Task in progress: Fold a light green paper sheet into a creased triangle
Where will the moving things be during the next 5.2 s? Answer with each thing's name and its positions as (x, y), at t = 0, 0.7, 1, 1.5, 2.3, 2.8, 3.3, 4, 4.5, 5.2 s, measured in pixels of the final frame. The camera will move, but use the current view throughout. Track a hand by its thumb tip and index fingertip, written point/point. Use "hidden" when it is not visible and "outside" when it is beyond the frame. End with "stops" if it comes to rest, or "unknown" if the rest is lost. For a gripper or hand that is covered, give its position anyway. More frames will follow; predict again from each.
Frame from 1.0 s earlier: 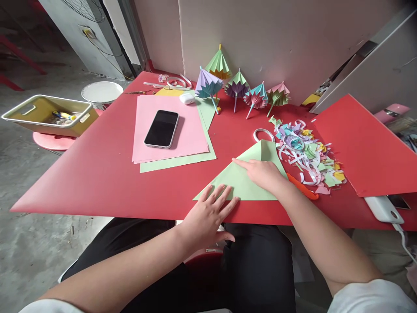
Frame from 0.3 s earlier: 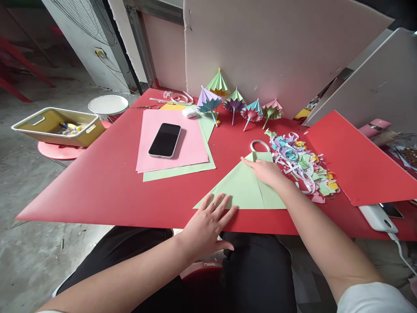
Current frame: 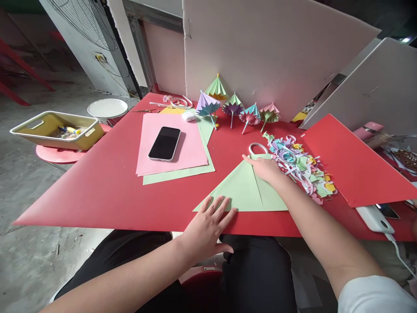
light green folded paper sheet: (248, 190) (250, 189) (248, 188) (252, 188) (259, 189) (258, 188) (256, 189) (259, 189) (257, 189) (249, 187)
right hand: (260, 165)/(245, 156) (263, 161)/(250, 147) (242, 170)/(234, 162) (229, 185)/(229, 175) (234, 184)/(229, 176) (234, 185)/(230, 175) (236, 184)/(230, 176) (230, 185)/(229, 174) (231, 185)/(227, 178) (238, 169)/(240, 162)

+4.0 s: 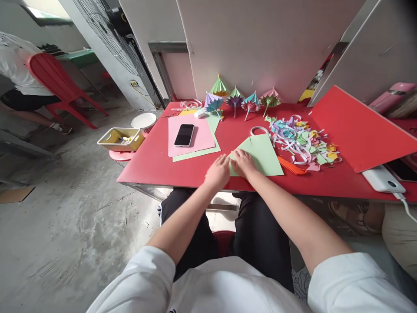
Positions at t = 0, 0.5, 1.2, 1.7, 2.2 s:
light green folded paper sheet: (254, 159) (253, 160) (248, 161) (246, 160) (244, 161)
left hand: (224, 167)/(227, 160) (232, 166)/(234, 162) (231, 168)/(233, 165) (226, 174)/(226, 166) (214, 188)/(212, 176)
right hand: (232, 160)/(232, 152) (233, 159)/(230, 155) (240, 148)/(242, 143) (242, 144)/(248, 138) (242, 144)/(249, 137)

